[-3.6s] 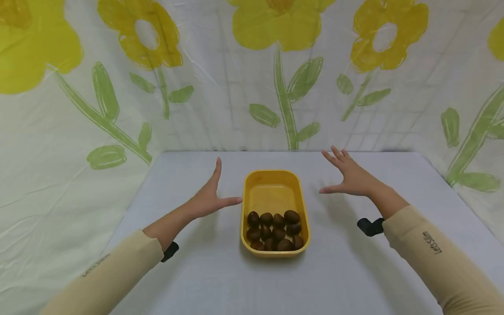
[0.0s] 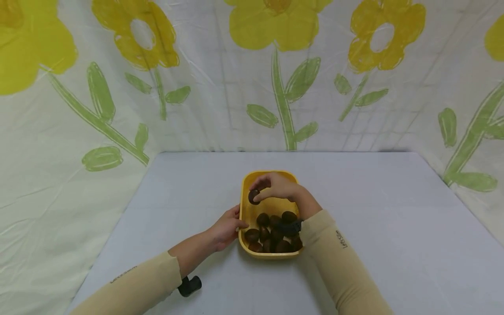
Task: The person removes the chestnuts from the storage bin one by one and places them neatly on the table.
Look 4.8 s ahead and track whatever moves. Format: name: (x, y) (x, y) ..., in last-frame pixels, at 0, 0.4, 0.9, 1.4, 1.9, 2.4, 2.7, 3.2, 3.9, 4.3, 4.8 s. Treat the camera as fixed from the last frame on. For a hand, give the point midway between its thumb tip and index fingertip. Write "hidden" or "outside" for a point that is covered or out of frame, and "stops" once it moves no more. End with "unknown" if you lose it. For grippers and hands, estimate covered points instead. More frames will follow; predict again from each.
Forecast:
brown chestnut: (254, 197) (278, 177) (314, 177) (318, 186) (317, 191) stops
right hand: (249, 195) (274, 175) (311, 175) (314, 182) (312, 188) (311, 189) (312, 189) (311, 190) (314, 191) (314, 188) (308, 170)

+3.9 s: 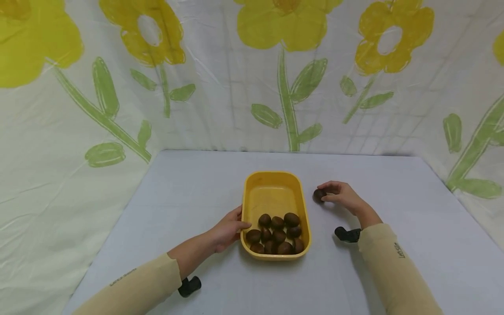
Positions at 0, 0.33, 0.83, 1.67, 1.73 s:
right hand: (316, 193) (317, 190) (311, 172) (265, 184) unknown

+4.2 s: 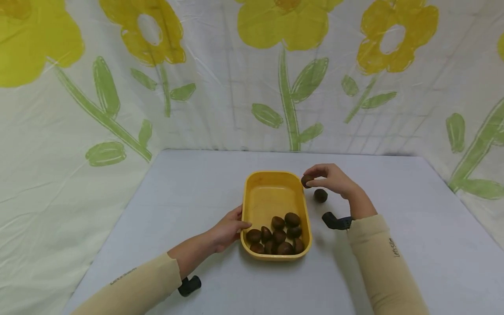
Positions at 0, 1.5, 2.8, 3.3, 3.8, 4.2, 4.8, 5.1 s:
brown chestnut: (307, 181) (345, 197) stops
right hand: (303, 179) (342, 194) (339, 183) (319, 174) (283, 177) (266, 186) (265, 218) (269, 224)

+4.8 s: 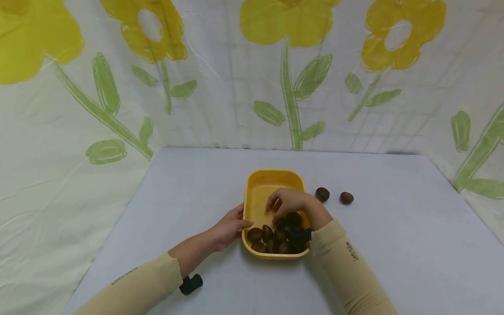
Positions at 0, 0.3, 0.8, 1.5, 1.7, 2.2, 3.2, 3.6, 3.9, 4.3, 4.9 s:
brown chestnut: (280, 223) (278, 223) (275, 212) (311, 191) (323, 188) (356, 190) (370, 201) stops
right hand: (267, 217) (271, 223) (268, 213) (305, 189) (319, 187) (352, 188) (365, 197) (365, 196) (363, 196) (363, 197) (367, 181)

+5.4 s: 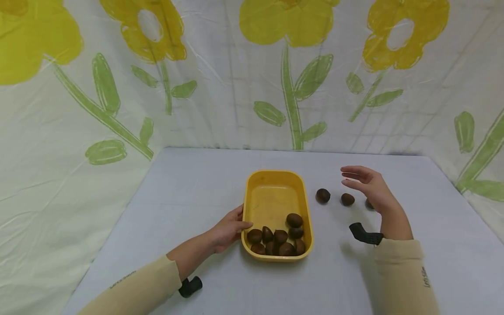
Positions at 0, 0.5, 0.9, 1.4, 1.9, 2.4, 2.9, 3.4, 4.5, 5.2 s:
large brown chestnut: (295, 220) (295, 220) (295, 220) (295, 220) (289, 219) (278, 194) (306, 181) (346, 181) (396, 194) (399, 205)
right hand: (340, 175) (299, 175) (279, 190) (275, 212) (282, 224) (269, 197) (300, 181) (339, 179) (391, 190) (391, 201)

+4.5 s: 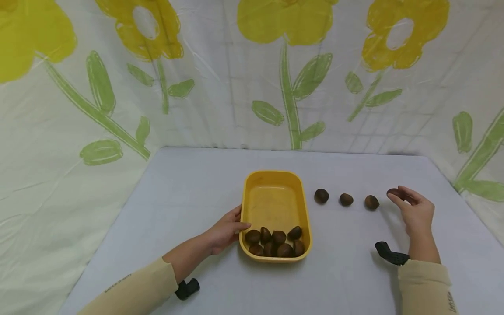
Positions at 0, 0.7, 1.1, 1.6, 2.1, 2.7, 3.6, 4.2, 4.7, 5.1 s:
large brown chestnut: (395, 195) (398, 206) stops
brown chestnut: (253, 237) (253, 237) (253, 237) (253, 237) (253, 237) (253, 237) (253, 237) (253, 237) (252, 235) (256, 227)
right hand: (390, 190) (389, 201) (392, 197) (365, 181) (324, 181) (272, 190) (247, 226) (252, 238) (247, 240) (250, 227)

